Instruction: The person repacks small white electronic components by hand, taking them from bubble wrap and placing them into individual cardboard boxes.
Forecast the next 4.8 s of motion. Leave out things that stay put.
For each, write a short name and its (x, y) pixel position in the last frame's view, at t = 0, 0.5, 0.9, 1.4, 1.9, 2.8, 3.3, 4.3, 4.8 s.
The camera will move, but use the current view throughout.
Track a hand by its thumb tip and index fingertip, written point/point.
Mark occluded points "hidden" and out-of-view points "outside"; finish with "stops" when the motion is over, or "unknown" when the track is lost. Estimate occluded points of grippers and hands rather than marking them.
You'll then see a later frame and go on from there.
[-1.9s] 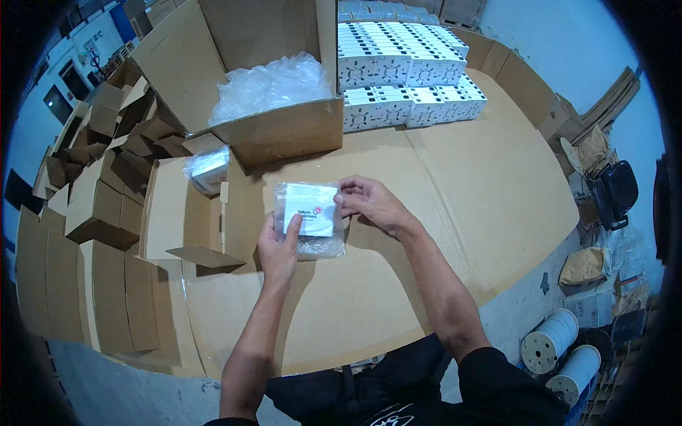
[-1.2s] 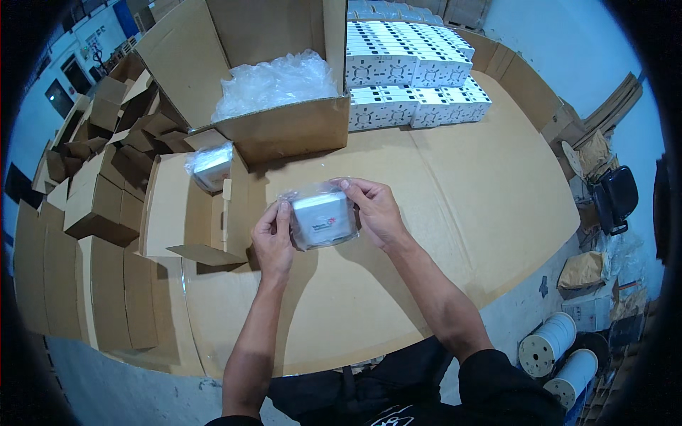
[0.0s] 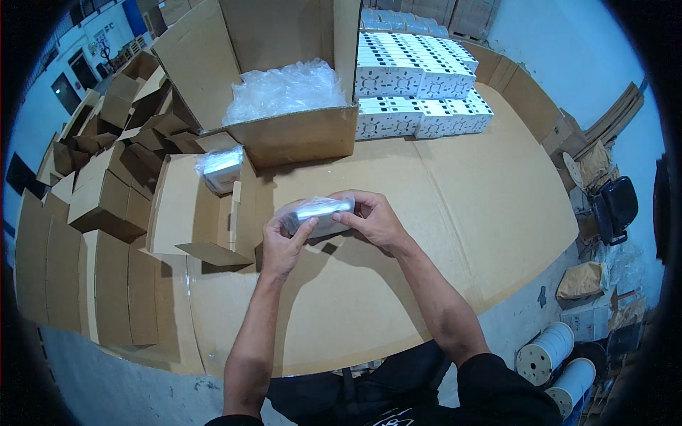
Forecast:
white plastic component with red logo: (324, 217) (329, 226) (329, 228) (329, 228) (329, 225) (328, 222) (341, 215) (322, 179) (315, 178)
clear plastic bag: (317, 215) (321, 224) (322, 224) (323, 223) (322, 223) (324, 223) (337, 217) (319, 179) (312, 176)
left hand: (314, 220)/(306, 201) (313, 222)/(310, 224) (309, 219)/(300, 224) (311, 217)/(302, 222) (312, 237)/(297, 233) (325, 224)/(314, 206) (333, 237)/(314, 215) (377, 336)/(365, 306) (377, 333)/(366, 304)
right hand: (334, 218)/(327, 199) (344, 219)/(347, 221) (343, 217)/(353, 212) (350, 225)/(341, 218) (349, 220)/(340, 210) (346, 220)/(337, 204) (357, 209)/(354, 198) (346, 171)/(342, 158) (334, 176)/(325, 163)

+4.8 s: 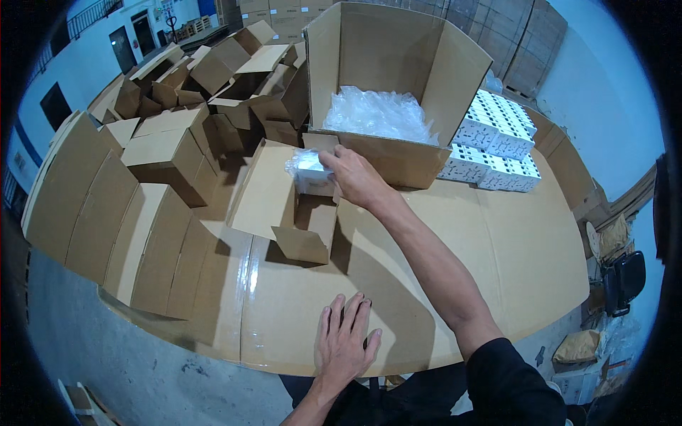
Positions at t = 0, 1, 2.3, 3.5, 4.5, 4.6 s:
white plastic component with red logo: (314, 178) (144, 303) stops
clear plastic bag: (312, 176) (142, 302) stops
white plastic component with red logo: hidden hidden (356, 127) (217, 270) stops
left hand: (377, 333)/(365, 304) (302, 304)/(274, 275) unknown
right hand: (334, 176)/(325, 163) (304, 223)/(300, 206) (362, 132)/(359, 115) (237, 279)/(230, 268) (254, 267)/(245, 247) (264, 260)/(252, 237)

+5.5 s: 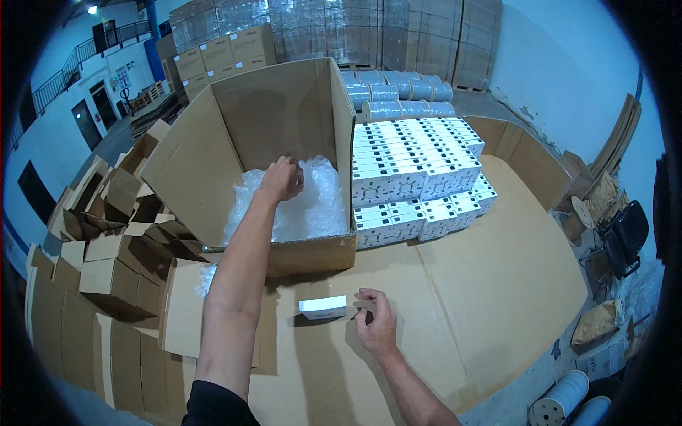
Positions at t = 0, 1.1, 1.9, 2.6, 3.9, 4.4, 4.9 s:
clear plastic bag: hidden (293, 248) (342, 365) (334, 356) (333, 357) (311, 346) (318, 345)
left hand: (296, 186)/(298, 180) (283, 232)/(279, 218) (321, 355)/(316, 350) (305, 347)/(301, 348) (322, 339)/(321, 339) (277, 328)/(284, 332) (277, 326)/(283, 330)
right hand: (363, 312)/(365, 294) (368, 309)/(372, 300) (362, 351)/(360, 350) (359, 340)/(357, 338) (347, 343)/(341, 322) (357, 330)/(357, 330) (336, 341)/(347, 348)

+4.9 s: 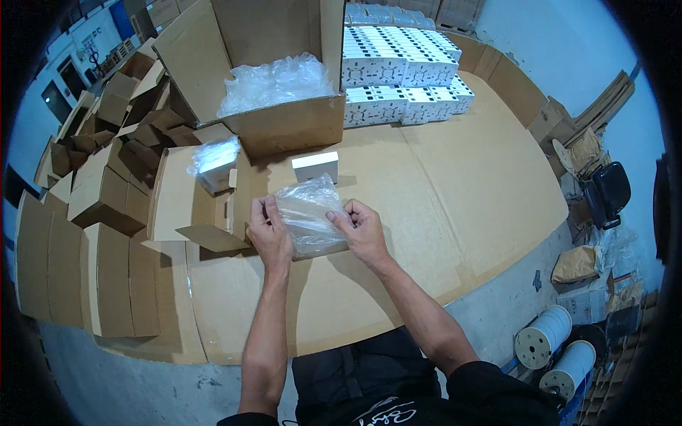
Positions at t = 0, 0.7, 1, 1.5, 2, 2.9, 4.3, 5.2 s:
white plastic component with red logo: (317, 167) (317, 167) (317, 167) (317, 167) (317, 167) (317, 167) (338, 142) (319, 191)
clear plastic bag: (311, 217) (334, 232) (319, 228) (317, 221) (323, 219) (317, 219) (312, 205) (315, 207)
left hand: (270, 196)/(275, 205) (305, 201)/(305, 213) (283, 201)/(288, 215) (286, 205)/(284, 205) (324, 229)/(315, 219) (328, 236)/(316, 214) (318, 227)/(303, 208) (317, 216)/(305, 201)
right hand: (329, 212)/(340, 221) (344, 200)/(338, 203) (362, 188)/(353, 192) (347, 199)/(344, 210) (351, 170)/(351, 164) (323, 210)/(313, 202) (359, 155)/(369, 145) (338, 173)/(341, 168)

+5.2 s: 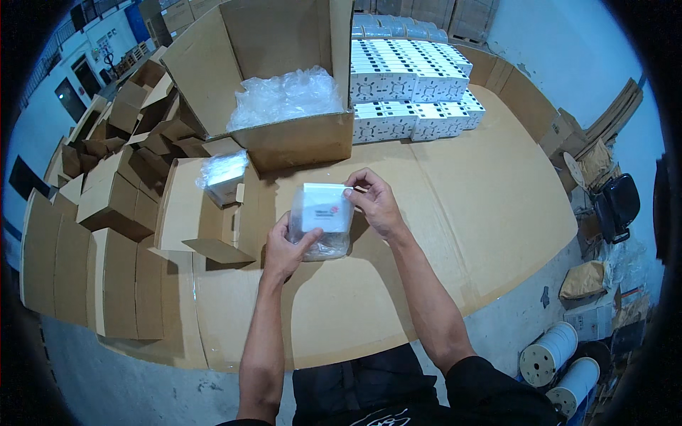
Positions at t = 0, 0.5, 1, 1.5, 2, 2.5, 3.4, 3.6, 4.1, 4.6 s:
clear plastic bag: (321, 224) (317, 208) (321, 215) (318, 205) (319, 210) (317, 213) (317, 213) (331, 215) (320, 215) (323, 200)
left hand: (323, 233)/(312, 216) (306, 204)/(302, 197) (297, 197)/(306, 194) (288, 200)/(294, 194) (315, 208)/(313, 199) (306, 204)/(295, 211) (292, 205)/(281, 210) (325, 219)/(324, 204) (323, 219)/(317, 195) (318, 244)/(296, 214)
right hand: (345, 190)/(348, 185) (337, 191)/(333, 187) (340, 187)/(331, 187) (328, 205)/(329, 180) (334, 207)/(329, 195) (336, 202)/(348, 205) (337, 210)/(331, 198) (336, 208)/(331, 195) (340, 213)/(331, 194) (348, 194)/(343, 182)

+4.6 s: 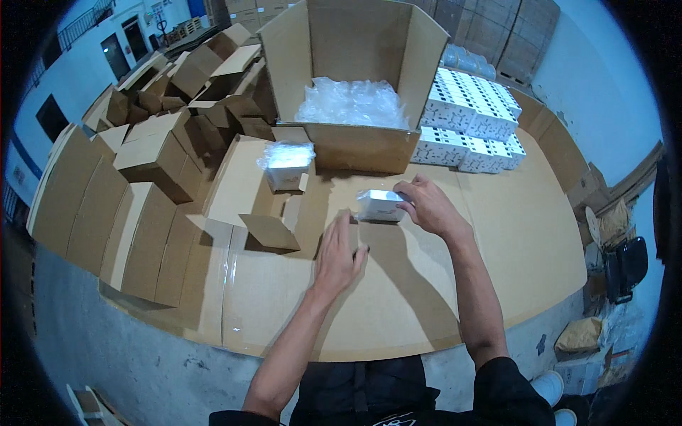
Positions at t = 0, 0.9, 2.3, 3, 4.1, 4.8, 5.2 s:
white plastic component with red logo: (384, 206) (296, 159) (286, 182) stops
clear plastic bag: (379, 206) (291, 159) (283, 180) stops
white plastic component with red logo: hidden hidden hidden (495, 172) (383, 199) (377, 198) (377, 197)
left hand: (363, 246)/(350, 213) (351, 312)/(339, 284) (373, 266)/(361, 231) unknown
right hand: (401, 205)/(399, 193) (324, 159)/(322, 146) (467, 189)/(473, 171) (505, 178)/(507, 164) (395, 214)/(397, 198) (393, 210)/(402, 193) (395, 213)/(402, 192)

